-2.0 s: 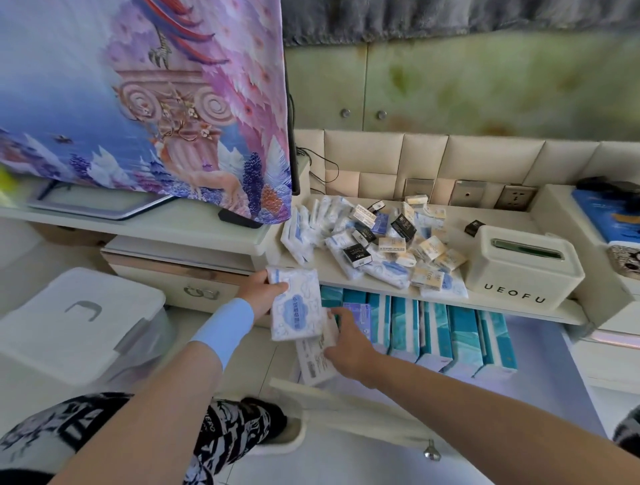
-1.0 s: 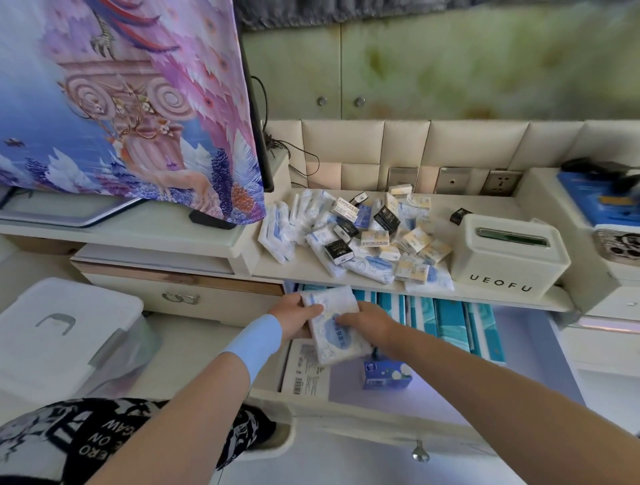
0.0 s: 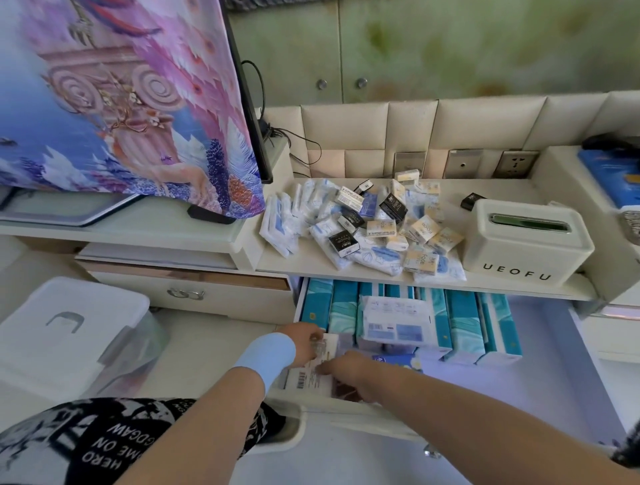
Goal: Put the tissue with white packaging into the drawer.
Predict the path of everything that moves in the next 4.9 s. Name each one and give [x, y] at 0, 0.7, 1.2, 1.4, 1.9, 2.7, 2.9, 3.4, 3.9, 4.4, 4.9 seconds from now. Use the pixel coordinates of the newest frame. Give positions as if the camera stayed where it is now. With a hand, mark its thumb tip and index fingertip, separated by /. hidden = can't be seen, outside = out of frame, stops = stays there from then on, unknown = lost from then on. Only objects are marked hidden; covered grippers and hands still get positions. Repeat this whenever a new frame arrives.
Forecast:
white tissue pack with blue cloud print: [397, 321] [397, 321] [397, 321] [397, 321] [397, 321] [397, 321] [394, 320] [384, 325] [357, 316] [432, 332] [423, 351]
white and lavender tissue pack: [312, 364] [314, 328] [332, 307] [323, 322] [316, 361] [313, 371] stops
small blue tissue pack: [396, 363] [396, 363] [396, 363] [396, 363] [396, 363] [396, 363] [396, 363] [396, 363] [395, 380] [517, 395] [541, 399]
left hand: [312, 349]/[320, 331] [315, 318]/[314, 299] [323, 314]/[307, 301] [308, 298]/[303, 289] [318, 339]/[320, 327] [352, 338]/[359, 332] [367, 337]/[369, 315] [361, 324]/[363, 324] [331, 314]/[344, 303] [416, 328]/[422, 321] [423, 343]/[431, 331]
right hand: [317, 372]/[322, 375] [348, 322]/[350, 310] [352, 319]/[353, 304] [332, 362]/[334, 359] [339, 368]/[336, 375] [367, 328]/[364, 324] [411, 356]/[398, 310] [398, 325]/[401, 322] [406, 379]/[394, 355] [526, 398]/[518, 382] [456, 357]/[447, 337]

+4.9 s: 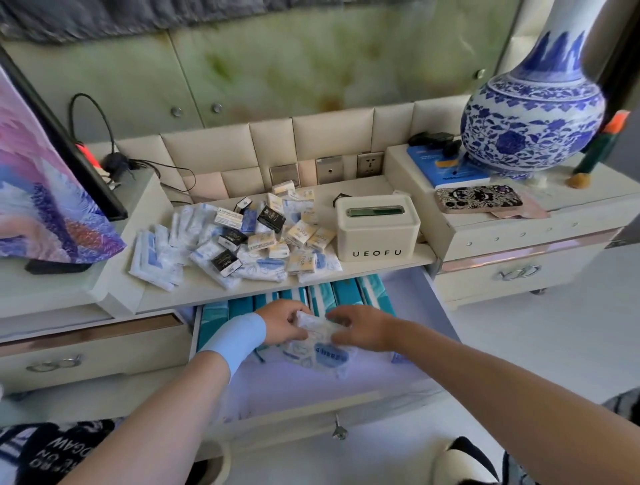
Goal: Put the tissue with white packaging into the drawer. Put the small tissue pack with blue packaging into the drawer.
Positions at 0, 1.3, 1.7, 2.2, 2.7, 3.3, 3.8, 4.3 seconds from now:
white tissue pack with blue cloud print: [318, 343] [251, 389] stops
white tissue pack with blue cloud print: hidden hidden hidden hidden [264, 219] [264, 215] [238, 196] [244, 199]
small black tissue pack: [271, 219] [271, 219] [271, 219] [266, 217] [291, 210] [322, 202] stops
left hand: [308, 336]/[313, 323] [238, 366]/[241, 340] [213, 292]/[219, 281] [232, 227]/[235, 210] [255, 208]/[252, 212] [261, 211]/[254, 217] [225, 195]/[222, 195] [230, 199]/[232, 196]
right hand: [333, 339]/[328, 324] [258, 377]/[259, 379] [245, 277]/[245, 284] [265, 213]/[265, 197] [286, 195]/[284, 187] [279, 220]/[270, 199] [265, 213]/[279, 212] [280, 226]/[291, 203]

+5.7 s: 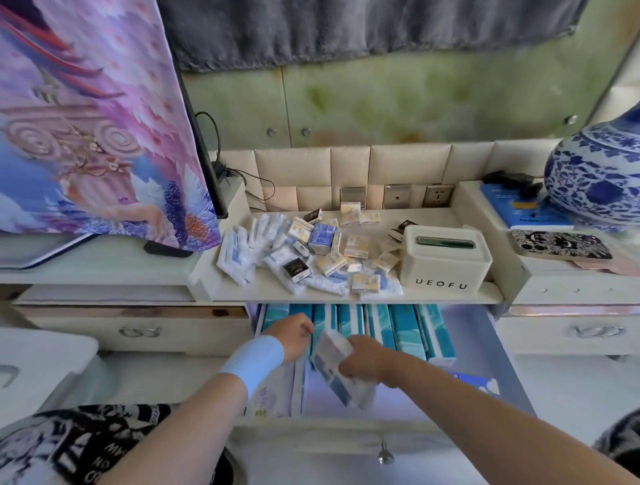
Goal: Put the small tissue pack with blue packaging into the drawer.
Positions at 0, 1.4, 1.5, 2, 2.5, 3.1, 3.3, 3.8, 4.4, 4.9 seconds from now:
small blue tissue pack: hidden hidden [465, 389] [465, 389] [465, 389] [465, 389] [465, 389] [463, 392] [453, 335] [456, 325]
small blue tissue pack: [322, 238] [322, 238] [322, 238] [321, 234] [332, 220] [397, 273] [421, 324] [428, 352] [434, 342] [480, 331]
white tissue pack with blue cloud print: [343, 369] [316, 394] stops
left hand: [305, 334]/[313, 334] [327, 296]/[331, 289] [321, 277]/[325, 271] [314, 242]/[314, 230] [326, 243]/[329, 215] [399, 278]/[393, 256] [417, 328]/[419, 308] [420, 351]/[430, 332] [423, 342]/[434, 329] [477, 343]/[479, 324]
right hand: [342, 370]/[343, 358] [350, 292]/[340, 295] [351, 274]/[338, 273] [323, 246]/[326, 223] [321, 230]/[334, 212] [399, 286]/[401, 273] [430, 335]/[424, 314] [481, 393]/[475, 379] [473, 346]/[461, 326] [480, 350]/[483, 340]

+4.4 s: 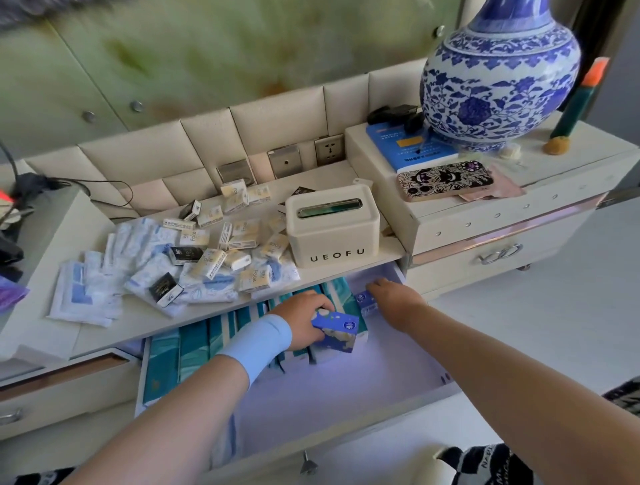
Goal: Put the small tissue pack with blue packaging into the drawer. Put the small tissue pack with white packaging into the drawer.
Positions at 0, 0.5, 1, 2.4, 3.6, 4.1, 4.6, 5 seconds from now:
small blue tissue pack: [368, 301] [366, 290] [364, 278] stops
small blue tissue pack: [336, 327] [381, 299] [370, 305] [372, 294] stops
white tissue pack with blue cloud print: [208, 290] [208, 290] [208, 290] [208, 290] [203, 258] [171, 275] [188, 357] [188, 367]
white tissue pack with blue cloud print: [277, 274] [277, 274] [277, 274] [277, 274] [258, 259] [234, 265] [268, 410] [246, 412]
left hand: [324, 331]/[334, 311] [379, 314]/[380, 290] [361, 333]/[359, 299] [174, 322]/[180, 287] [186, 266]/[191, 252] [144, 265]/[142, 263] [175, 345]/[173, 336] [177, 356]/[174, 359]
right hand: [385, 310]/[372, 291] [383, 321]/[387, 307] [393, 305]/[386, 289] [266, 295]/[254, 270] [256, 267]/[245, 242] [232, 241]/[231, 231] [256, 397]/[255, 396] [244, 422]/[254, 419]

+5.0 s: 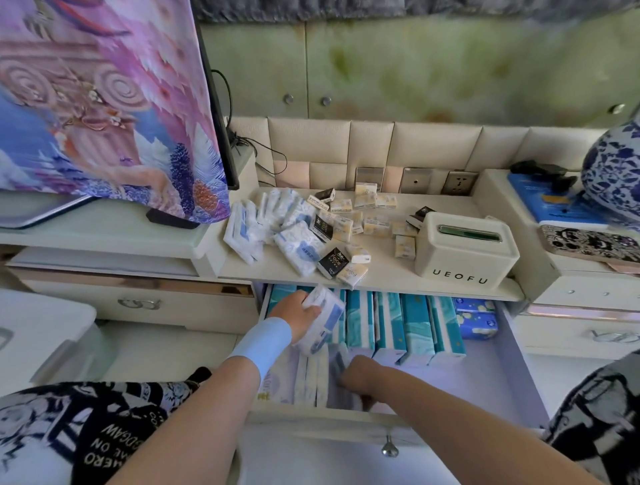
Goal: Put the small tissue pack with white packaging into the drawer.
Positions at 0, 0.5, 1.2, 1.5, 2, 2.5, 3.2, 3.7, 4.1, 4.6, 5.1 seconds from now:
white tissue pack with blue cloud print: [319, 319] [334, 326] [362, 378] [340, 376] stops
bunch of white and blue tissue packs: [242, 234] [242, 234] [242, 234] [242, 234] [242, 234] [241, 226] [236, 235] [283, 287] [312, 313] [326, 316] [369, 346]
white tissue pack with blue cloud print: [301, 248] [301, 248] [301, 248] [301, 248] [301, 248] [300, 247] [300, 230] [332, 299] [391, 370] [347, 380] [347, 389]
left hand: [317, 306]/[309, 308] [327, 310]/[319, 321] [332, 380]/[339, 347] [331, 379]/[338, 338] [332, 348]/[335, 322] [263, 252]/[248, 248] [242, 243]/[230, 249] [268, 268]/[257, 272] [298, 296]/[288, 288] [310, 298]/[302, 287] [359, 315]/[366, 306]
right hand: [345, 385]/[348, 387] [354, 331]/[341, 342] [368, 385]/[378, 387] [344, 381]/[341, 389] [348, 355]/[354, 354] [314, 250]/[320, 238] [311, 241]/[315, 239] [339, 295]/[338, 291] [400, 362]/[406, 359] [369, 388]/[350, 379] [374, 341]/[374, 342]

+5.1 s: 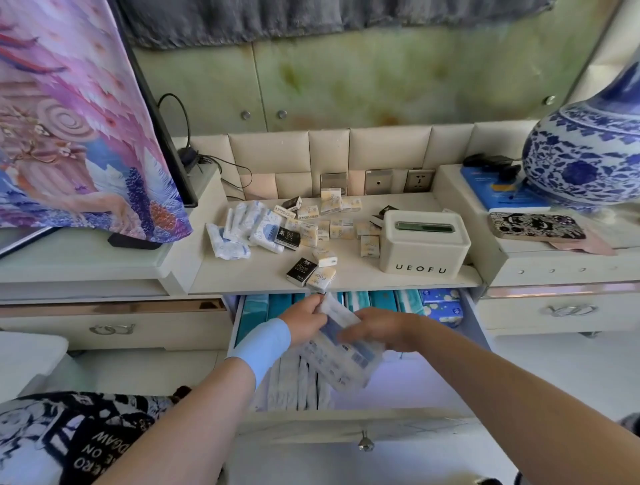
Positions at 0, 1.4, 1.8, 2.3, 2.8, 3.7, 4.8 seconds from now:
bunch of white and blue tissue packs: [341, 345] [344, 379] [337, 379] [345, 384] stops
white tissue pack with blue cloud print: [268, 231] [268, 231] [268, 231] [268, 231] [268, 231] [278, 221] [284, 228]
left hand: [322, 315]/[331, 306] [341, 390]/[341, 343] [336, 385]/[330, 335] [326, 367]/[320, 327] [254, 266]/[255, 246] [276, 222]/[280, 219] [249, 224]/[257, 217]
right hand: [337, 338]/[340, 340] [342, 377]/[339, 391] [345, 386]/[338, 394] [348, 351]/[351, 352] [294, 242]/[288, 240] [274, 204]/[285, 223] [285, 221]/[293, 219]

